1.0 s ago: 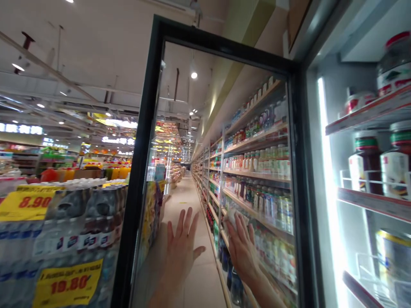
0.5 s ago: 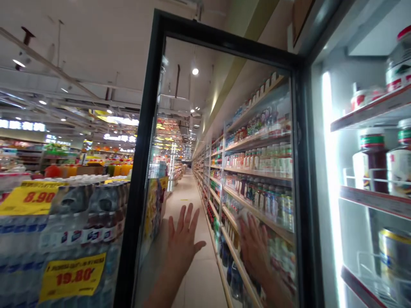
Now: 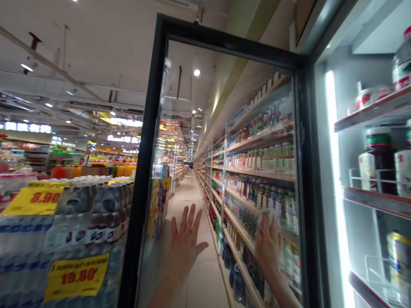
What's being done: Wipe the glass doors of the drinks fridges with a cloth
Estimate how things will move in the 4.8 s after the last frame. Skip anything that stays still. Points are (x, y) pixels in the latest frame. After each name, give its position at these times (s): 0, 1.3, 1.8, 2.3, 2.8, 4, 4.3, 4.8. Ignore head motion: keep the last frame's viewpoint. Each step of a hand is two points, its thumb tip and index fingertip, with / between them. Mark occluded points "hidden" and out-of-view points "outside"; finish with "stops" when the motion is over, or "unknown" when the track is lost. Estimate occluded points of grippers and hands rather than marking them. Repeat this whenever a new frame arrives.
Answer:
small white cloth: (268, 216) (233, 221) (281, 216) (268, 226) (261, 209) (224, 179) (217, 173) (212, 171)
left hand: (203, 237)/(201, 211) (203, 237)/(201, 211) (206, 238)/(202, 212) (204, 236)/(201, 211) (203, 234)/(201, 210) (221, 199)/(222, 181) (217, 176)/(216, 163) (218, 186)/(223, 177)
right hand: (253, 234)/(258, 217) (239, 238)/(234, 221) (264, 229)/(269, 212) (265, 243)/(267, 226) (260, 219)/(257, 204) (228, 197)/(227, 179) (243, 187)/(245, 172) (247, 189)/(245, 174)

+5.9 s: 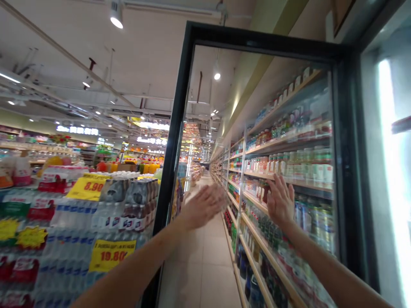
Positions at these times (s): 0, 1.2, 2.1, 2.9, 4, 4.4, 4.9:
small white cloth: (219, 197) (208, 261) (216, 169) (213, 175) (311, 163) (296, 167) (285, 167)
left hand: (217, 209)/(227, 199) (200, 269)/(214, 264) (228, 193)/(233, 181) (213, 195)/(202, 168) (209, 188)/(209, 171) stops
right hand: (269, 194)/(267, 179) (266, 193)/(265, 178) (266, 194)/(266, 179) (222, 184)/(217, 174) (308, 164)/(309, 161) (297, 178)/(294, 163) (277, 179)/(274, 163)

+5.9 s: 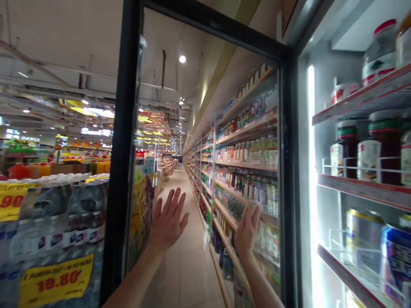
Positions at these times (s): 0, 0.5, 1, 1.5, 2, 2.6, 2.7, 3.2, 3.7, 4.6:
small white cloth: (254, 210) (256, 220) (269, 227) (262, 203) (241, 206) (217, 215) (242, 200) (266, 187) (268, 188) (270, 170)
right hand: (236, 222)/(240, 207) (244, 231)/(248, 215) (260, 236)/(264, 221) (256, 217)/(256, 203) (238, 220)/(237, 205) (227, 224)/(218, 212) (236, 215)/(232, 201) (253, 199)/(255, 185) (258, 200)/(261, 187) (261, 176)/(263, 164)

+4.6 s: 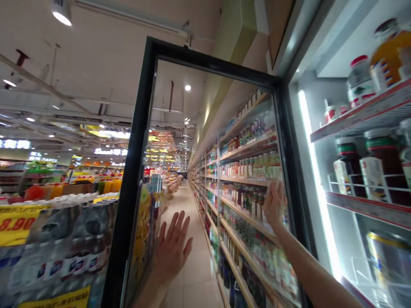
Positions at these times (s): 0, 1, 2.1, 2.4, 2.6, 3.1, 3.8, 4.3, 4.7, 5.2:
small white cloth: (275, 188) (211, 188) (207, 225) (208, 217) (208, 217) (205, 202) (224, 192) (220, 167) (212, 164) (204, 156)
left hand: (188, 235)/(189, 217) (188, 236)/(189, 218) (183, 237)/(189, 220) (210, 244)/(213, 225) (201, 222)/(206, 207) (204, 216)/(211, 202) (215, 191)/(221, 181) (217, 173)/(220, 164) (212, 171)/(214, 160) (206, 167)/(209, 156)
right hand: (266, 194)/(268, 182) (219, 206)/(208, 197) (211, 242)/(205, 223) (212, 240)/(208, 218) (230, 221)/(228, 206) (237, 218)/(237, 201) (235, 216)/(233, 201) (234, 215)/(232, 200) (232, 205)/(230, 191) (232, 200)/(232, 185)

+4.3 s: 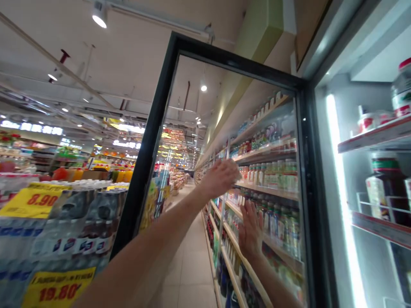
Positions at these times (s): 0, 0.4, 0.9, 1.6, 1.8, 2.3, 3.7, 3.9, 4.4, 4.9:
small white cloth: (232, 170) (223, 166) (216, 157) (204, 208) (175, 186) (188, 271) (212, 193) (203, 170) (196, 170) (264, 160)
left hand: (228, 176)/(232, 167) (222, 173)/(226, 162) (217, 168)/(221, 157) (196, 207)/(206, 195) (180, 211)/(187, 195) (180, 269)/(194, 257) (207, 197)/(214, 184) (208, 187)/(213, 170) (199, 185)/(191, 159) (200, 188)/(197, 166)
right hand: (241, 223)/(242, 207) (241, 212)/(240, 196) (241, 206)/(242, 191) (240, 206)/(240, 190) (239, 206)/(241, 190) (241, 206)/(241, 191) (246, 208)/(245, 193) (247, 208)/(246, 193) (195, 181)/(191, 167) (261, 172)/(260, 162)

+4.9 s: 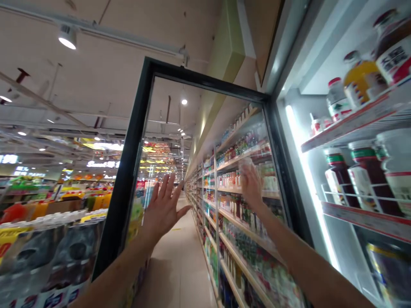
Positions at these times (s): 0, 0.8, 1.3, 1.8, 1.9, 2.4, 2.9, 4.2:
small white cloth: (245, 167) (207, 169) (264, 176) (271, 186) (247, 183) (242, 197) (254, 206) (255, 251)
left hand: (189, 203)/(183, 181) (187, 201)/(183, 180) (188, 203)/(185, 182) (195, 208)/(188, 187) (197, 211)/(191, 189) (203, 231)/(199, 207) (203, 230)/(199, 207) (197, 286)/(194, 258)
right hand: (244, 178)/(242, 169) (217, 179)/(208, 171) (258, 185)/(258, 174) (259, 193)/(258, 182) (245, 198)/(242, 186) (242, 214)/(239, 200) (251, 225)/(250, 210) (252, 273)/(245, 252)

